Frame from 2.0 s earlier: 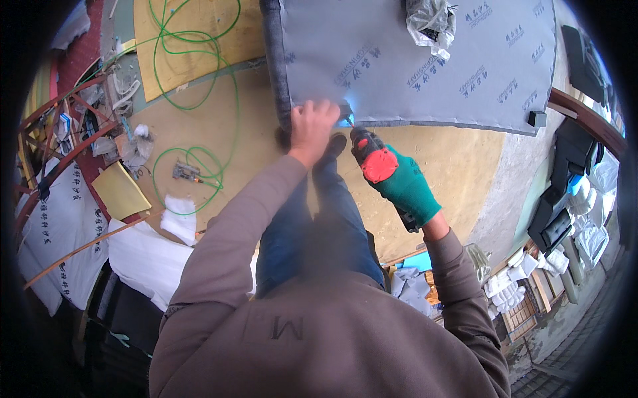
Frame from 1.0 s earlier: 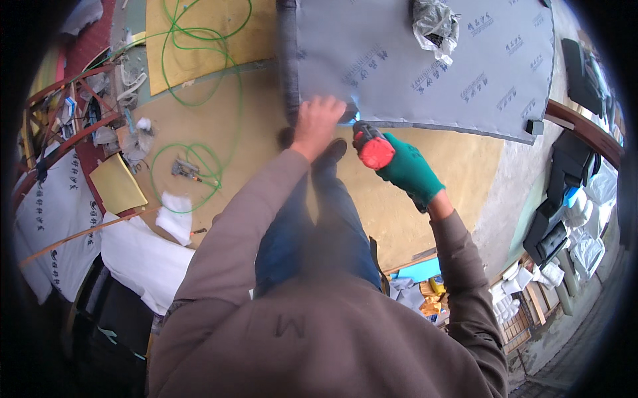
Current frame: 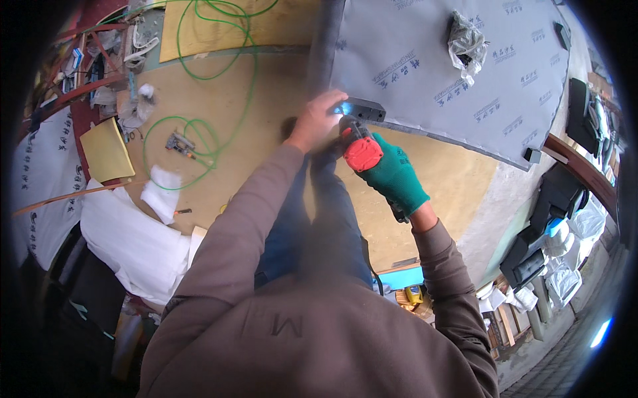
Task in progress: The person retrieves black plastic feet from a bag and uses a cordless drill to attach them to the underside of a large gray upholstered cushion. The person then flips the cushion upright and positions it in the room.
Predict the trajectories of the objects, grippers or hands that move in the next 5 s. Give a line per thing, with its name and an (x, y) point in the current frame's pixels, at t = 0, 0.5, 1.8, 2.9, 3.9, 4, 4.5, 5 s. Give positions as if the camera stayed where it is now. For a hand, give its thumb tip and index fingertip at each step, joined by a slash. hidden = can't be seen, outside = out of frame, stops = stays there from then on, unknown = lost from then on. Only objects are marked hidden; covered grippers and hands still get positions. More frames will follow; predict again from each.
red and black cordless drill: (361, 149) (355, 149) (439, 225) (464, 200) (490, 213) (492, 216) (499, 213) (508, 205)
black plastic foot: (532, 155) (532, 155) (532, 155) (532, 155) (532, 155) (531, 155) (524, 163) (523, 164)
left hand: (339, 115)/(346, 96) (333, 114)/(345, 97) (450, 37)/(453, 33) (455, 31)/(450, 29) (520, 146)/(515, 136) (521, 147)/(514, 134) (506, 160)/(511, 150) (505, 160)/(509, 150)
right hand: (355, 164)/(361, 141) (354, 162)/(357, 137) (433, 230)/(433, 227) (456, 205)/(457, 207) (488, 214)/(484, 214) (489, 219)/(485, 218) (497, 217)/(494, 214) (506, 210)/(504, 207)

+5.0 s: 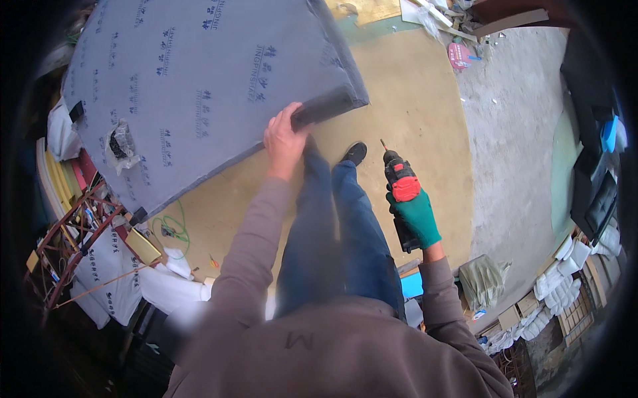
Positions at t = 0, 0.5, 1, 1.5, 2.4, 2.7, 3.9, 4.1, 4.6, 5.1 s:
red and black cordless drill: (402, 182) (380, 177) (355, 171) (363, 167) (366, 172) (363, 172) (342, 176) (341, 175) (346, 176) (385, 169)
black plastic foot: (323, 107) (323, 107) (324, 107) (325, 107) (325, 107) (325, 107) (335, 100) stops
left hand: (310, 124)/(298, 106) (311, 122)/(299, 104) (312, 122)/(300, 103) (282, 126)/(288, 127) (291, 114)/(288, 112) (299, 125)/(299, 120) (339, 105)/(345, 92) (327, 102)/(324, 97) (321, 106)/(315, 89) (322, 118)/(324, 97)
right hand: (391, 196)/(392, 190) (377, 197)/(379, 166) (353, 186)/(360, 156) (360, 187)/(363, 163) (361, 189)/(364, 164) (358, 188)/(363, 165) (347, 190)/(349, 158) (346, 190)/(347, 158) (349, 190)/(350, 158) (376, 189)/(375, 178)

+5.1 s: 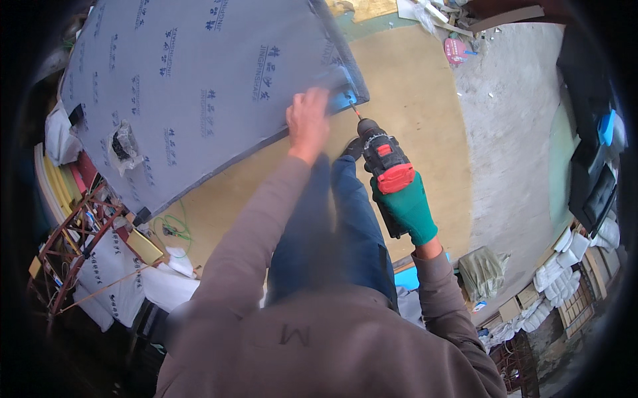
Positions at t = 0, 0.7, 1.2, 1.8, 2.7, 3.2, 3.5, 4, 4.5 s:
red and black cordless drill: (386, 162) (379, 148) (391, 134) (381, 133) (389, 147) (349, 154) (340, 156) (341, 151) (350, 135)
left hand: (323, 114)/(326, 94) (324, 114)/(330, 99) (327, 112)/(333, 100) (329, 112)/(334, 102) (319, 121)/(315, 96) (322, 120)/(317, 98) (324, 120)/(319, 100) (321, 123)/(320, 102) (304, 122)/(295, 104)
right hand: (377, 182)/(377, 171) (379, 171)/(381, 151) (388, 156)/(381, 147) (375, 150)/(382, 130) (380, 170)/(376, 148) (343, 172)/(341, 153) (334, 171)/(338, 150) (335, 169)/(342, 145) (349, 147)/(341, 123)

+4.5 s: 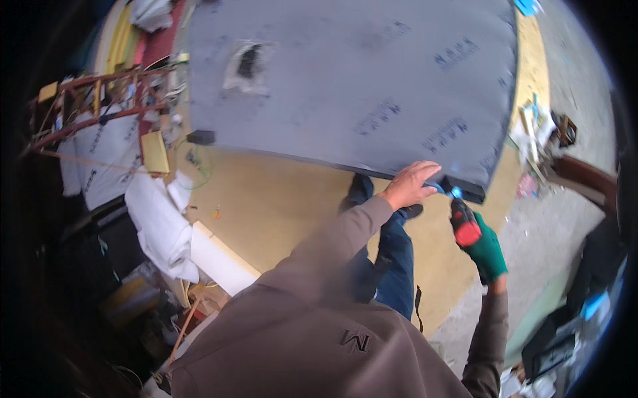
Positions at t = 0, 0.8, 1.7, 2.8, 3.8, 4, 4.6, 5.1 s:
red and black cordless drill: (465, 225) (471, 235) (458, 281) (459, 255) (466, 234) (464, 231) (473, 222) (450, 268)
left hand: (432, 186)/(436, 168) (246, 77)/(242, 78) (452, 191)/(452, 191) (448, 185)/(448, 174) (444, 194)/(449, 183) (444, 195)/(449, 183) (445, 188)/(450, 176) (258, 81)/(259, 78)
right hand: (459, 232)/(464, 212) (463, 243)/(466, 224) (448, 290)/(458, 274) (448, 266)/(461, 245) (461, 242)/(470, 230) (459, 243)/(469, 227) (469, 237)/(469, 212) (433, 267)/(435, 267)

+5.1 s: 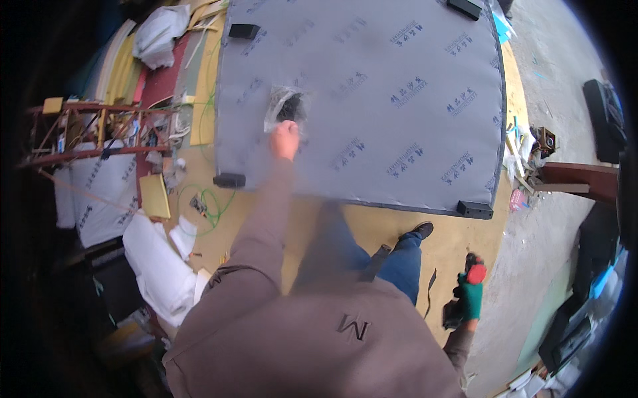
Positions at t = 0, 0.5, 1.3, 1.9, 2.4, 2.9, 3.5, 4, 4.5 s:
red and black cordless drill: (474, 275) (383, 317) (254, 310) (222, 235) (206, 141) (221, 114) (215, 100) (181, 92) (173, 95)
left hand: (294, 127)/(293, 125) (297, 110)/(299, 103) (282, 88)/(283, 87) (192, 88)/(199, 84) (184, 62)/(186, 60) (193, 32)/(202, 29) (212, 8)/(225, 8) (242, 18)/(248, 19) (242, 40)/(258, 32)
right hand: (459, 277)/(460, 277) (367, 312)/(368, 315) (245, 300)/(247, 304) (214, 224)/(221, 227) (196, 140)/(206, 137) (208, 111)/(220, 109) (205, 95)/(214, 94) (179, 81)/(187, 86) (172, 83)/(179, 88)

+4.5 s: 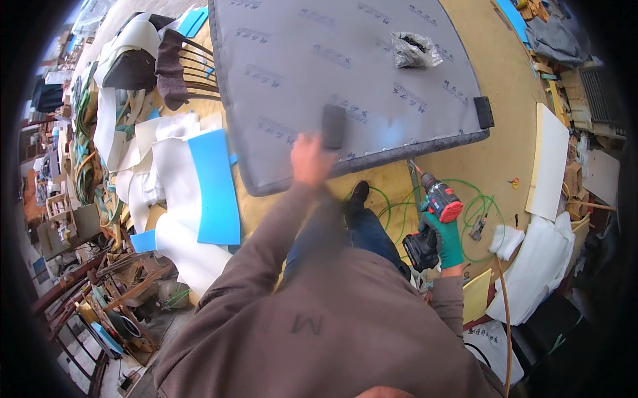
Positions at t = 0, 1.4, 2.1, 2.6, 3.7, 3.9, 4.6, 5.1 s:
red and black cordless drill: (443, 201) (395, 202) (310, 246) (260, 240) (236, 215) (227, 208) (236, 214) (235, 214)
black plastic foot: (333, 127) (261, 167) (264, 158) (263, 166) stops
left hand: (330, 155)/(316, 132) (250, 161)/(264, 149) (256, 145)/(271, 138) (255, 154)/(270, 146) (253, 154)/(270, 149) (253, 153)/(270, 148) (253, 131)/(267, 128) (260, 131)/(261, 134)
right hand: (424, 216)/(425, 205) (372, 205)/(377, 198) (289, 246)/(296, 239) (241, 236)/(250, 232) (215, 214)/(228, 211) (210, 209)/(222, 212) (216, 213)/(233, 214) (215, 212)/(239, 215)

